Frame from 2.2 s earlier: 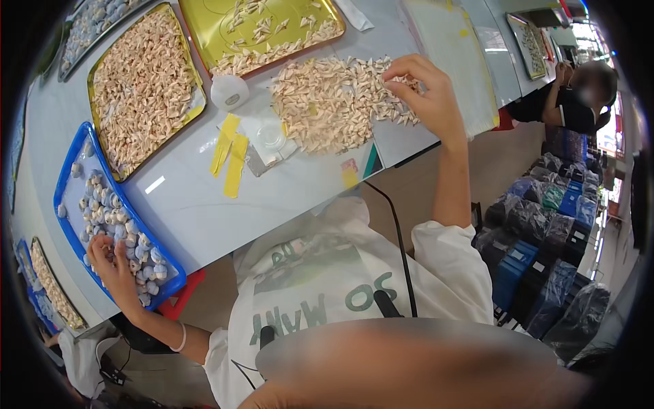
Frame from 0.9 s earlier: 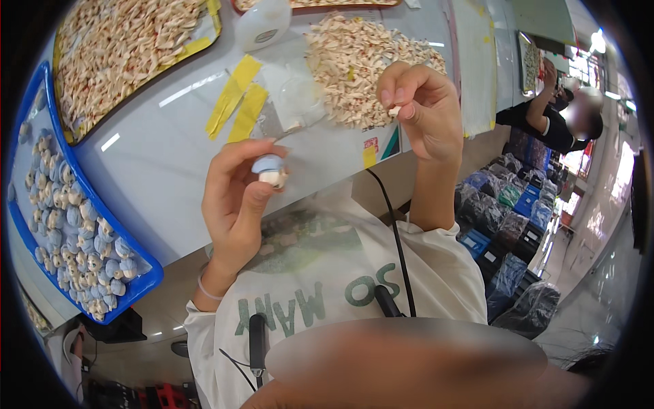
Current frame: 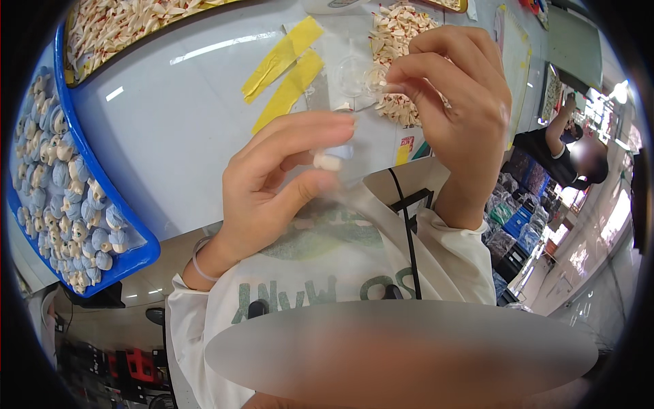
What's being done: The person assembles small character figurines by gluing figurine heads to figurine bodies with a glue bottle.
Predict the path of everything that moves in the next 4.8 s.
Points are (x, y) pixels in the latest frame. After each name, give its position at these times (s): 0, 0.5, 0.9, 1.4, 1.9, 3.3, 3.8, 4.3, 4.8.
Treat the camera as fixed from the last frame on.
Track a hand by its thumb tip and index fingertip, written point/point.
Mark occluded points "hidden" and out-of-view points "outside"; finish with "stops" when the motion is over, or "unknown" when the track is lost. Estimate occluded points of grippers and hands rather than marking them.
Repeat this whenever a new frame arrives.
blue-haired figurine head: (332, 155) (325, 163) (305, 150) (315, 161) (314, 165) (315, 151) (315, 151) (317, 160) (315, 163)
small cream pointed figurine part: (382, 84) (392, 117) (382, 163) (351, 173) (336, 162) (334, 149) (336, 150) (339, 159) hidden
left hand: (340, 176)/(332, 137) (340, 203)/(334, 136) (317, 171)/(315, 130) (315, 188)/(315, 136) (309, 186)/(313, 140) (308, 163)/(312, 129) (311, 165)/(308, 127) (321, 184)/(316, 133) (322, 193)/(314, 137)
right hand: (406, 82)/(405, 70) (405, 114)/(415, 98) (383, 163)/(396, 150) (358, 174)/(368, 160) (346, 159)/(357, 163) (464, 90)/(467, 86) (492, 95)/(493, 87) (489, 89)/(491, 81) (483, 86)/(486, 78)

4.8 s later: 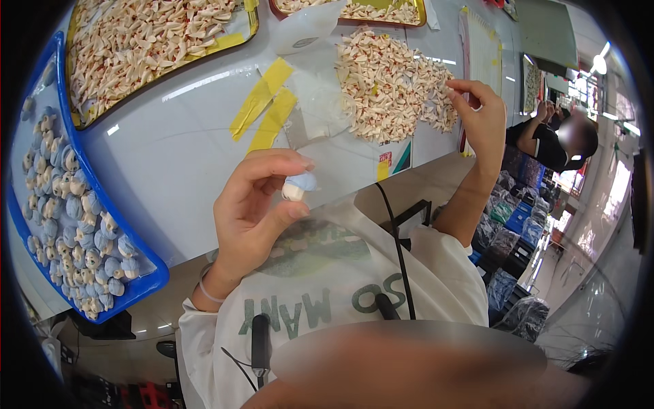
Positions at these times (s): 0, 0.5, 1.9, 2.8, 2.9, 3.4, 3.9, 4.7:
blue-haired figurine head: (298, 186) (290, 183) (302, 190) (295, 198) (295, 195) (299, 201) (311, 217) (490, 125)
small cream pointed figurine part: hidden hidden hidden (342, 112) (339, 105) (337, 192) (324, 200) hidden
left hand: (307, 212)/(295, 164) (302, 206)/(293, 162) (309, 211)/(302, 172) (320, 231)/(308, 176) (319, 228)/(313, 173) (321, 222)/(305, 175) (318, 210)/(312, 193) (261, 234)/(231, 227)
right hand: (455, 93)/(456, 84) (458, 91)/(456, 86) (455, 114)/(454, 100) (362, 105)/(356, 92) (356, 102)/(355, 89) (337, 193)/(350, 175) (325, 203)/(340, 201) (479, 121)/(490, 109)

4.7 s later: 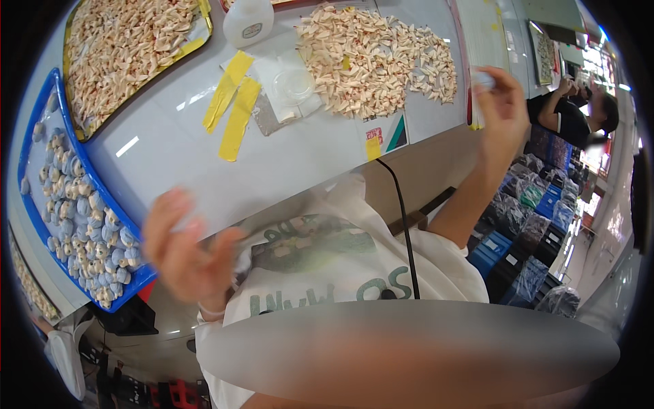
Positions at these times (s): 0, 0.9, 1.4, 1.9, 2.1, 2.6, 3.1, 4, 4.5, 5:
blue-haired figurine head: hidden hidden (101, 233) (99, 256) (159, 246) (225, 200) (237, 179) (235, 175) (250, 161) (243, 165)
translucent white glue bottle: (249, 20) (340, 10) (384, 74) (382, 57) (384, 65) (393, 64) (246, 11) (234, 27) stops
small cream pointed figurine part: hidden hidden hidden hidden hidden hidden hidden hidden (443, 74) (367, 72)
left hand: (232, 221)/(190, 212) (107, 227)/(93, 218) (101, 237)/(94, 230) (105, 258)/(89, 253) (191, 263)/(152, 248) (238, 227)/(218, 197) (251, 197)/(237, 166) (246, 189)/(232, 162) (254, 179)/(243, 143) (243, 186)/(238, 140)
right hand: (479, 85)/(488, 70) (338, 33)/outside (384, 81)/(378, 46) (375, 64)/(379, 35) (371, 73)/(386, 42) (388, 72)/(398, 46) (248, 12)/outside (428, 56)/(428, 46) (448, 69)/(451, 59) (370, 74)/(376, 60)

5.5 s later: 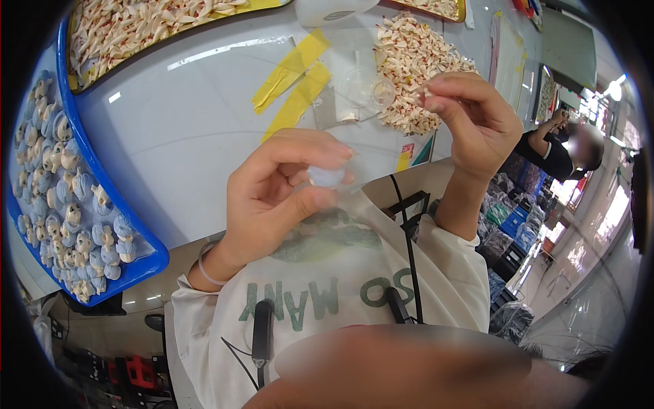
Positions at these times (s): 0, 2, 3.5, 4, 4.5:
blue-haired figurine head: (326, 175) (329, 192) (299, 164) (302, 168) (319, 179)
small cream pointed figurine part: (425, 95) (344, 197) (290, 174) (292, 179) (300, 173)
small cream pointed figurine part: hidden hidden (435, 79) (435, 94) (383, 93)
left hand: (332, 206)/(334, 156) (348, 223)/(333, 178) (321, 196)/(297, 135) (317, 201)/(303, 146) (329, 215)/(325, 154)
right hand: (429, 98)/(438, 84) (343, 196)/(360, 188) (443, 83)/(442, 75) (447, 92)/(447, 86) (405, 93)/(406, 83)

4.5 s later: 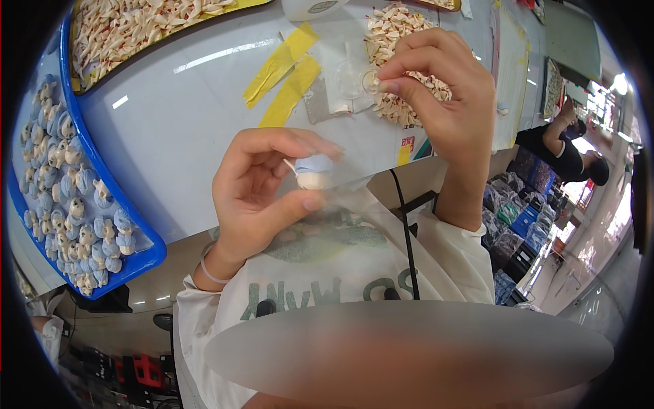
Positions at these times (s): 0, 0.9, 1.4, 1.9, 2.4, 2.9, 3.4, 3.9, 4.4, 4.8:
blue-haired figurine head: (313, 172) (315, 184) (323, 186) (513, 122) (508, 124) stops
blue-haired figurine head: hidden hidden hidden hidden hidden (74, 207) (261, 187) (317, 157) stops
small cream pointed figurine part: (376, 83) (335, 177) (342, 183) hidden hidden hidden hidden hidden hidden hidden
left hand: (319, 208)/(313, 145) (325, 213)/(312, 159) (334, 210)/(323, 169) (78, 227)/(52, 195) (81, 214)/(68, 199) (77, 207)/(67, 188) (261, 226)/(238, 184) (311, 171)/(311, 135) (327, 184)/(320, 137) (330, 180)/(330, 138)
right hand: (399, 82)/(399, 71) (343, 180)/(354, 174) (344, 200)/(362, 142) (508, 119)/(513, 107) (463, 51)/(464, 33) (435, 46)/(434, 39) (462, 56)/(469, 49) (457, 87)/(458, 72) (466, 92)/(470, 89) (476, 93)/(478, 87)

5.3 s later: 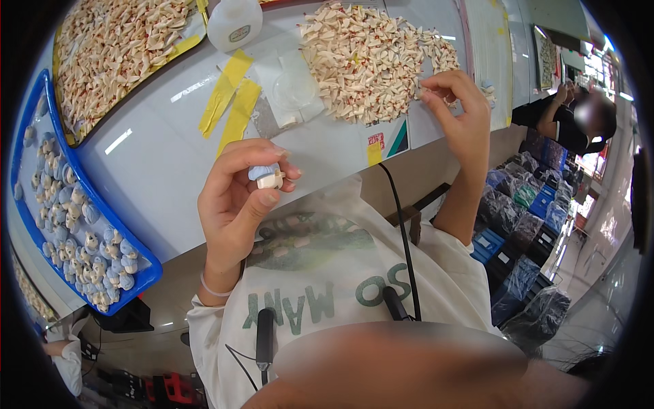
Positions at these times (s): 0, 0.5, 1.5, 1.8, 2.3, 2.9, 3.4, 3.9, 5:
blue-haired figurine head: (267, 176) (267, 177) (269, 185) (278, 178) (282, 192) (293, 191) (266, 180) (255, 166) (260, 172)
small cream pointed figurine part: hidden (419, 89) (313, 88) (321, 98) (294, 196) (299, 186) (254, 191) (238, 169) (239, 170)
left hand: (277, 193)/(275, 154) (277, 194)/(277, 157) (273, 217)/(272, 161) (284, 203)/(277, 158) (302, 206)/(282, 169) (311, 197)/(291, 165) (292, 190)/(270, 157) (270, 187)/(248, 150) (273, 191)/(256, 153)
right hand: (429, 93)/(432, 83) (430, 91)/(430, 84) (330, 82)/(323, 73) (340, 100)/(337, 84) (307, 200)/(301, 185) (314, 181)/(311, 177) (397, 88)/(394, 73) (383, 84)/(383, 80) (373, 57)/(369, 51)

